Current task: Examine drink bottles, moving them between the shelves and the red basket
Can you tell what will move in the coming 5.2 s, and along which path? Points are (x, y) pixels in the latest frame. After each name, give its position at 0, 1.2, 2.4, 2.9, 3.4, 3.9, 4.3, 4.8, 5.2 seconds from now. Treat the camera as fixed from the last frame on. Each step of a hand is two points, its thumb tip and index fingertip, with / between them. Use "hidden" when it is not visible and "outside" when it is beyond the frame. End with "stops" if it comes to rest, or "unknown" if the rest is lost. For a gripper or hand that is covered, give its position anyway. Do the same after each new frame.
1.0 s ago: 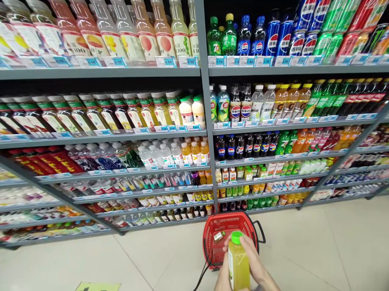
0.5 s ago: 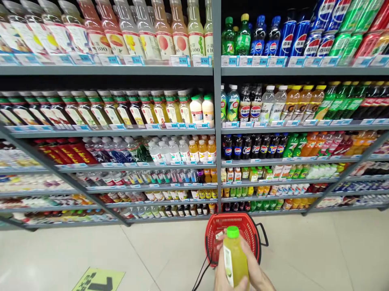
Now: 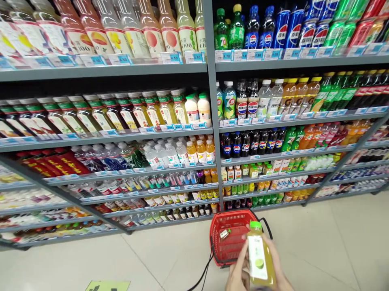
yellow lime juice bottle with green cap: (260, 255) (262, 261) (268, 246) (272, 248) (270, 247) (271, 250) stops
left hand: outside/(244, 242) (260, 288)/(248, 250) (260, 267)/(261, 250) (264, 262)/(258, 241) (262, 259)/(256, 239) (269, 274)/(257, 242) (264, 272)/(258, 242) (262, 268)/(265, 256) (258, 273)/(267, 272)
right hand: (259, 234)/(245, 235) (265, 235)/(252, 228) (277, 232)/(269, 223) (280, 229)/(275, 220) (279, 228)/(276, 222) (281, 231)/(278, 225) (281, 231)/(278, 227) (283, 228)/(276, 227) (280, 227)/(274, 227)

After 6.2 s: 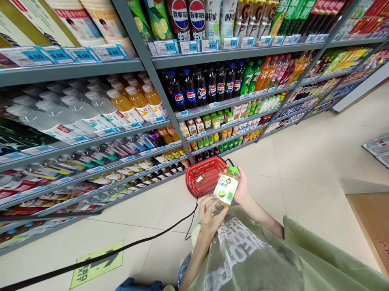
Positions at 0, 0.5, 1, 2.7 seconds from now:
yellow lime juice bottle with green cap: (227, 187) (223, 189) (222, 190) (212, 198)
left hand: (223, 201)/(219, 199) (215, 199)/(207, 192) (215, 198)/(210, 195) (208, 216)/(215, 209)
right hand: (235, 165)/(229, 166) (231, 167)/(226, 167) (231, 167)/(226, 166) (209, 181)/(215, 187)

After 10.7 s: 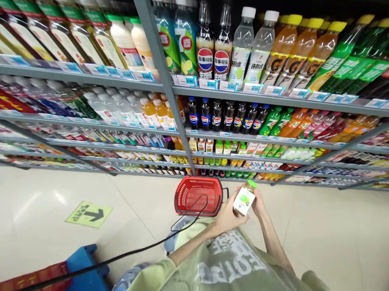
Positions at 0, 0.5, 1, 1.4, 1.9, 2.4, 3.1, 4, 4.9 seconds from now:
brownish juice bottle with green cap and green-fruit label: (244, 200) (219, 213) (182, 244) (177, 258) (175, 258) (160, 268) (155, 275) (168, 256) (163, 257)
left hand: (246, 218)/(240, 189) (207, 223)/(216, 205) (162, 257)/(182, 227) (158, 268)/(180, 237) (158, 264)/(168, 247) (146, 266)/(154, 254) (141, 269)/(151, 260) (156, 264)/(163, 251) (151, 274)/(146, 257)

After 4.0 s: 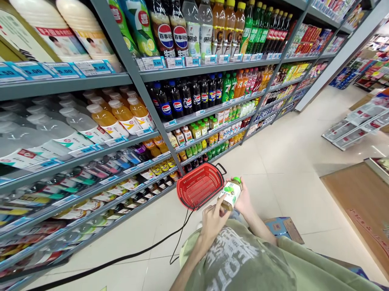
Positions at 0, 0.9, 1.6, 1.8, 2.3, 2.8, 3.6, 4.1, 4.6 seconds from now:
brownish juice bottle with green cap and green-fruit label: (230, 194) (228, 196) (227, 197) (227, 199) (230, 199) (231, 199) (233, 202) stops
left hand: (227, 207)/(225, 195) (230, 209)/(218, 209) (224, 208)/(218, 214) (224, 208)/(218, 219) (219, 205)/(219, 223) (222, 204)/(224, 217) (234, 219)/(232, 207) (227, 225)/(238, 224) (229, 225)/(225, 215)
right hand: (238, 177)/(234, 180) (235, 178)/(231, 181) (235, 180)/(230, 182) (234, 181)/(231, 182) (234, 180)/(233, 182) (236, 181)/(236, 187) (238, 182)/(237, 185) (241, 183)/(241, 188) (237, 185)/(235, 183)

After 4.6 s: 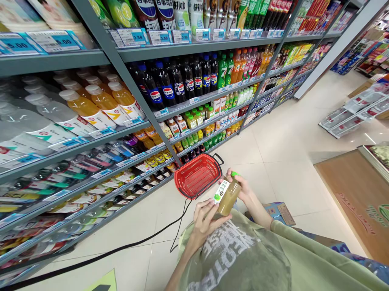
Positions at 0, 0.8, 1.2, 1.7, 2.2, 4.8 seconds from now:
brownish juice bottle with green cap and green-fruit label: (228, 195) (222, 190) (222, 190) (222, 187) (223, 187) (225, 194)
left hand: (226, 216)/(222, 206) (205, 196)/(208, 195) (206, 197)/(209, 196) (212, 196)/(209, 192) (221, 200)/(217, 195) (233, 219)/(244, 217)
right hand: (234, 176)/(232, 175) (229, 178)/(225, 170) (229, 178)/(224, 171) (225, 171)/(224, 168) (226, 172)/(229, 170) (222, 171)/(217, 169)

